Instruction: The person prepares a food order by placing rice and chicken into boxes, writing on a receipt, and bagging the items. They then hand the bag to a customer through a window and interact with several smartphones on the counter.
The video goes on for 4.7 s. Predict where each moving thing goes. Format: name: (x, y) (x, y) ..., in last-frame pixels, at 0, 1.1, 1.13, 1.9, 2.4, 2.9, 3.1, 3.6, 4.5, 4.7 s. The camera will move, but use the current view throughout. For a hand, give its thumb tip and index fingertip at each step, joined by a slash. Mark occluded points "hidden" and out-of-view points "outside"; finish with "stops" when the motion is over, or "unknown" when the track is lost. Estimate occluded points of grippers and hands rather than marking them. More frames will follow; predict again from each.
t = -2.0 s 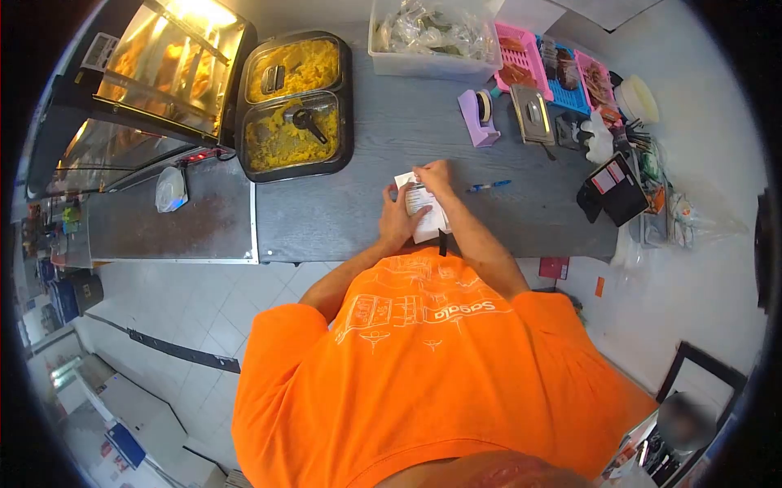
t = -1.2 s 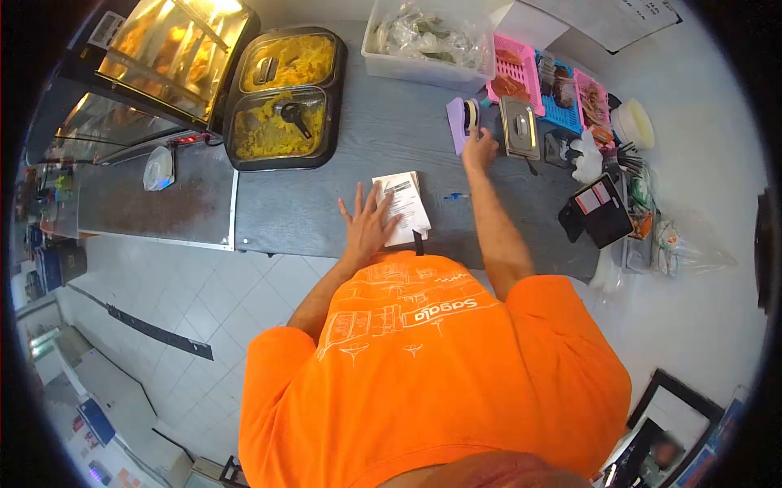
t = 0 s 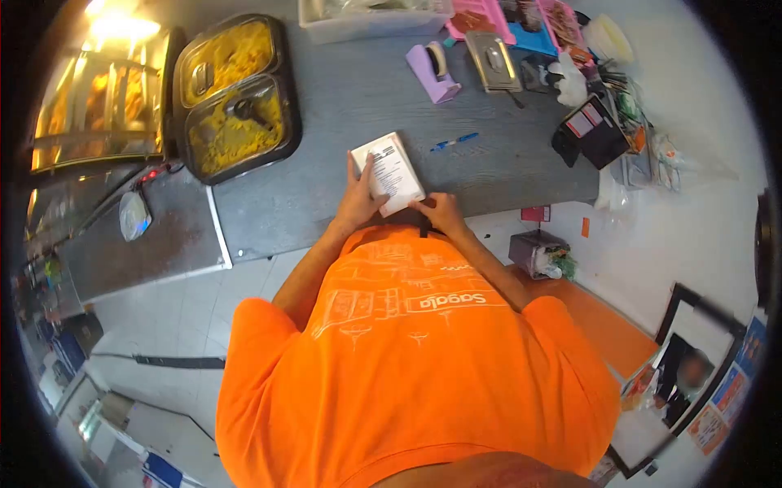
red and white food box with receipt: (389, 173) (408, 165) (408, 167) (414, 165) (398, 178) (407, 173) (456, 168) (528, 167) hidden hidden
clear plastic bag: hidden hidden hidden hidden hidden hidden (638, 220) (621, 198) (658, 235) (665, 223)
left hand: (385, 198)/(369, 153) (442, 201)/(435, 145) (441, 200)/(435, 146) (431, 173)/(417, 154) (420, 172)/(417, 165) (435, 199)/(453, 150) (498, 199)/(498, 152) (559, 189)/(564, 152) (658, 223)/(657, 219) (667, 197)/(663, 199)
right hand: (412, 204)/(425, 207) (590, 87)/(591, 88) (591, 87)/(592, 89) (597, 100)/(598, 86) (431, 138)/(433, 129) (617, 205)/(614, 204) (637, 220)/(634, 220) (627, 209)/(627, 209) (677, 232)/(674, 228) (668, 239)/(668, 238)

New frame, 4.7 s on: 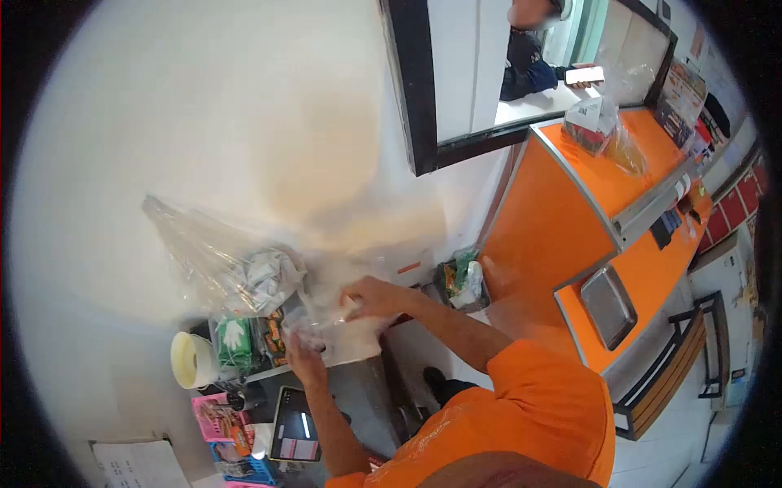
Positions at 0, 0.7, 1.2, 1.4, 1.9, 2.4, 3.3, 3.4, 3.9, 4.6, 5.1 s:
clear plastic bag: (328, 320) (481, 419) (609, 409) (668, 379) (676, 319) (688, 275) (683, 280) (679, 281) (674, 314) (667, 280) (654, 281)
left hand: (293, 335)/(299, 326) (431, 433)/(433, 433) (613, 419)/(609, 417) (646, 380)/(643, 383) (659, 313)/(656, 326) (688, 278)/(686, 271) (685, 309)/(681, 299) (688, 317)/(674, 309) (676, 340)/(663, 331) (663, 278)/(660, 270) (654, 309)/(641, 288)
right hand: (346, 318)/(346, 309) (504, 444)/(511, 434) (626, 411)/(630, 410) (688, 377)/(688, 380) (698, 322)/(692, 321) (690, 274)/(691, 258) (695, 261)/(688, 264) (730, 224)/(721, 231) (658, 120)/(645, 133) (667, 281)/(658, 269) (662, 285)/(655, 277)

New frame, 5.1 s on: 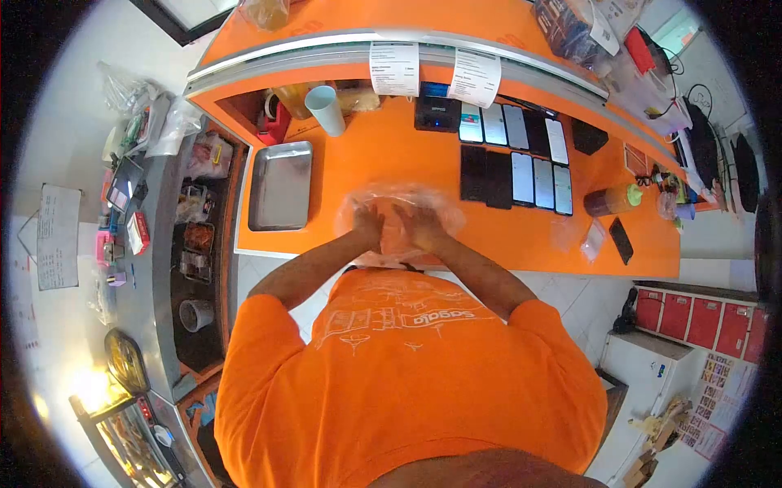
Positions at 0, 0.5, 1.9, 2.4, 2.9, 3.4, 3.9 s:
clear plastic bag: (398, 220) (378, 215) (358, 157) (339, 154) stops
left hand: (380, 257)/(379, 216) (366, 251)/(365, 225) outside outside outside stops
right hand: (398, 230)/(396, 211) (367, 232)/(358, 212) (380, 175)/(369, 169) (363, 158)/(356, 158) (356, 154)/(350, 151) stops

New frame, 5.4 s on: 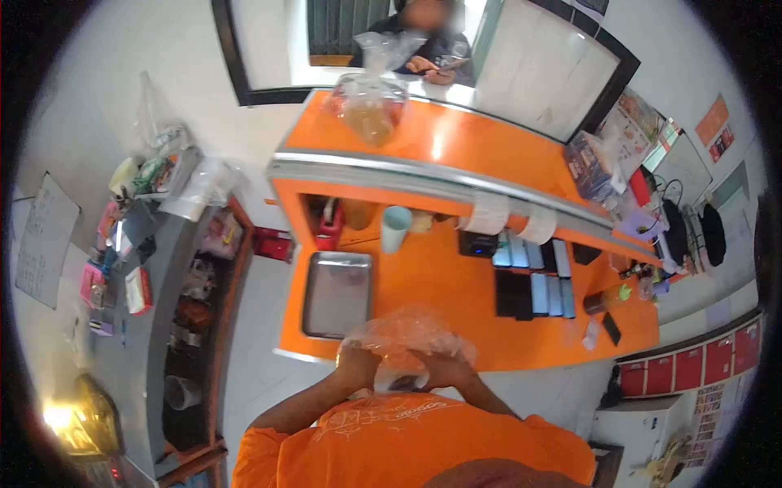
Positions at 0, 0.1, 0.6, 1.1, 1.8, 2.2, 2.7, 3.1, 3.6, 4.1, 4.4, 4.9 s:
red and white food box with receipt: (138, 290) (138, 290) (138, 290) (138, 290) (108, 303) (116, 379) (109, 364) (110, 353) (103, 333) (101, 283) (122, 279) (141, 276)
clear plastic bag: (406, 345) (371, 357) (159, 371) (123, 355) (127, 359) (112, 369) (103, 371) (104, 363) (94, 338) (92, 283) (112, 283) (127, 283)
left hand: (369, 387)/(372, 364) (333, 399)/(339, 372) (170, 413)/(162, 390) (134, 372)/(132, 363) (127, 385)/(128, 389) (113, 392)/(118, 387) (104, 392)/(100, 396) (115, 364)/(107, 351) (109, 365)/(114, 365) (86, 300)/(85, 295) (112, 304)/(99, 296) (143, 284)/(137, 273)
right hand: (421, 398)/(414, 345) (373, 394)/(377, 355) (178, 374)/(161, 352) (107, 318)/(104, 314) (108, 313)/(95, 293) (116, 376)/(103, 379) (102, 350)/(95, 343) (84, 332)/(87, 333) (76, 308)/(79, 306) (94, 256)/(94, 252) (134, 251)/(131, 237) (117, 288)/(114, 282)

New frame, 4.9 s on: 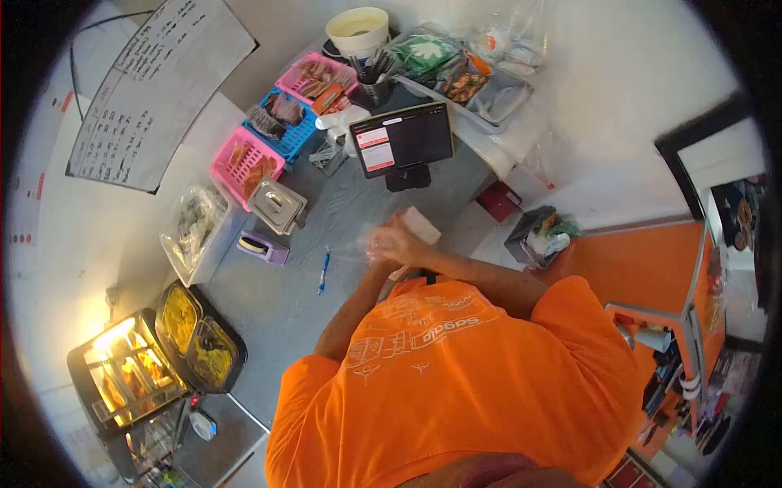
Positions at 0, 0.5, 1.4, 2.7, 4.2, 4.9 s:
red and white food box with receipt: (413, 234) (370, 259) (284, 306) (565, 424) (628, 410) (631, 413)
clear plastic bag: (389, 242) (347, 261) (277, 325) (570, 412) (627, 402) (630, 407)
left hand: (411, 247)/(398, 219) (305, 232)/(334, 218) (273, 310)/(269, 309) (575, 417)/(569, 405) (626, 408)/(625, 404) (631, 411)/(628, 410)
right hand: (377, 253)/(368, 238) (406, 281)/(395, 265) (316, 150)/(317, 149) (569, 476)/(569, 472) (631, 408)/(629, 406) (636, 411)/(633, 408)

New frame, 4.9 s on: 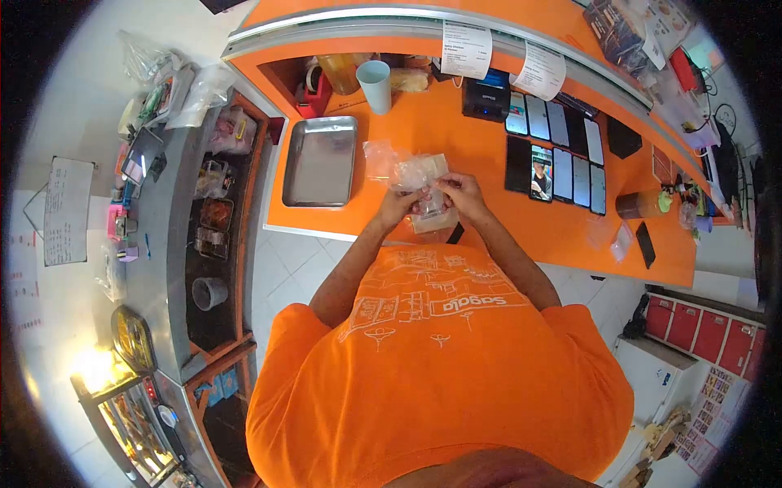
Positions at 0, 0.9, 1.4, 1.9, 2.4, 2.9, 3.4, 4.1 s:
red and white food box with receipt: (428, 193) (429, 190) (423, 202) (395, 193) (367, 199) (399, 205) (370, 188) (375, 188)
clear plastic bag: (413, 183) (413, 180) (421, 210) (382, 188) (362, 195) (398, 210) (366, 211) (366, 213)
white printed receipt: (466, 50) (466, 50) (466, 50) (466, 50) (466, 50) (452, 78) (389, 215) (404, 195)
left hand: (426, 189)/(428, 193) (426, 188)/(429, 195) (405, 219)/(418, 210) (383, 191)/(388, 183) (364, 203)/(370, 192) (395, 214)/(398, 204) (363, 200)/(370, 200) (344, 196)/(352, 195)
right hand: (434, 182)/(433, 185) (436, 197)/(442, 198) (480, 128)/(487, 131) (441, 100)/(457, 102) (451, 85)/(478, 80) (451, 79)/(475, 77) (380, 219)/(387, 207) (415, 201)/(414, 197)

